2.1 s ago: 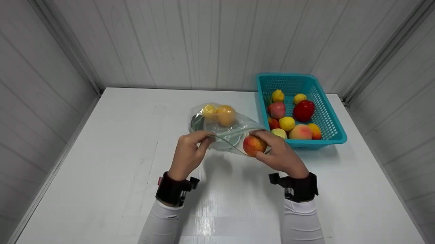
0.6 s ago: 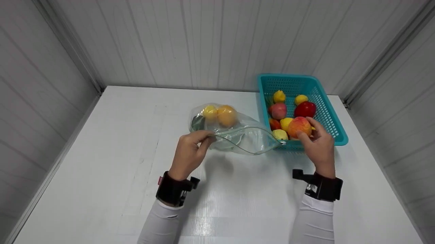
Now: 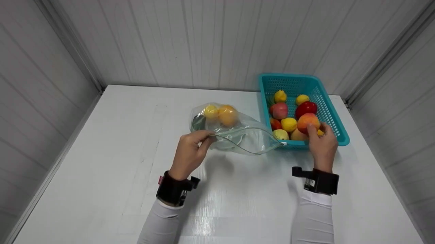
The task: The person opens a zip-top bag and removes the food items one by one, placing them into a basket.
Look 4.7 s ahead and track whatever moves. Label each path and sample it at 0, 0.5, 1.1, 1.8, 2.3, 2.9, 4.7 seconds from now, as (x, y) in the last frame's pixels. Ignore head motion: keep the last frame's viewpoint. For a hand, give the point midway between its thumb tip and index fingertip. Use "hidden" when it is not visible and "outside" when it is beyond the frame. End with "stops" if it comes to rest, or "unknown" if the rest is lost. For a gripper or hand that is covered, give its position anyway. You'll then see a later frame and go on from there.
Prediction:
red-yellow peach: (309, 123) (294, 127) stops
left hand: (215, 135) (215, 136) (215, 135) (216, 137) (219, 142) stops
right hand: (314, 119) (307, 122) (284, 123) (246, 142) (231, 141) (213, 124) (220, 121)

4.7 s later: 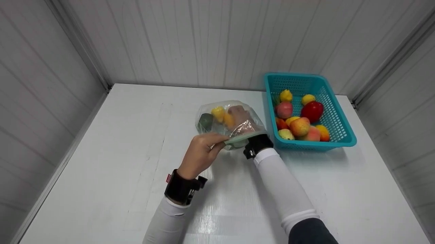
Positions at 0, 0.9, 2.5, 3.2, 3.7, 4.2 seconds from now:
large orange citrus fruit: (230, 120) (229, 128) hidden (248, 144) (258, 144) (266, 144)

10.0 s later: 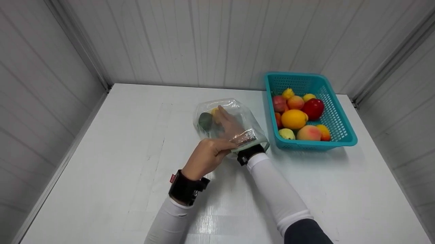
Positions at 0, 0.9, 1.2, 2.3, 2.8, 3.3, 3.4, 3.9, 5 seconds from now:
small yellow bell pepper: (215, 114) (219, 121) (218, 126) (229, 133) (240, 141) (249, 145) (251, 146) (258, 148) (303, 125)
left hand: (233, 148) (231, 148) (231, 147) (223, 137) stops
right hand: (216, 120) (220, 121) (218, 126) (227, 133) (235, 138) (248, 142) (249, 144) (256, 147) (301, 122)

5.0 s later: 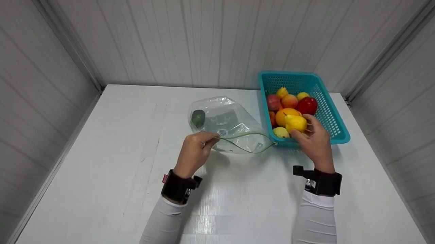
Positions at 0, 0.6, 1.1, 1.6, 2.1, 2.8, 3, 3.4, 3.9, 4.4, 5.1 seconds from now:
clear zip-top bag: (226, 125) (227, 125) (226, 125) (227, 125) (227, 125) (226, 124) (224, 123) (222, 124) (218, 123) stops
small yellow bell pepper: (296, 123) (307, 120) stops
dark green avocado: (198, 118) (198, 118) (198, 118) (198, 118) (198, 118) (198, 118) (198, 118) (198, 118) (198, 118) (214, 123) (215, 122)
right hand: (294, 120) (307, 117) (313, 115) (311, 118) (291, 120) (244, 143) (237, 150) (228, 143) (215, 128) (211, 125) (208, 123)

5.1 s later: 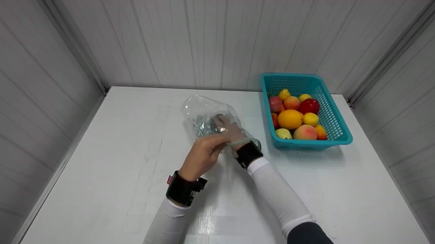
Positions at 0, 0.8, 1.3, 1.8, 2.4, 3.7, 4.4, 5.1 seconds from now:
clear zip-top bag: (217, 123) (220, 123) (221, 123) (222, 123) (232, 124) stops
dark green avocado: (217, 123) (227, 125) hidden hidden (240, 145) (254, 148) (270, 146) (303, 131)
left hand: (228, 141) (228, 143) (228, 143) (226, 139) (219, 136) stops
right hand: (210, 124) (220, 130) (220, 133) unknown

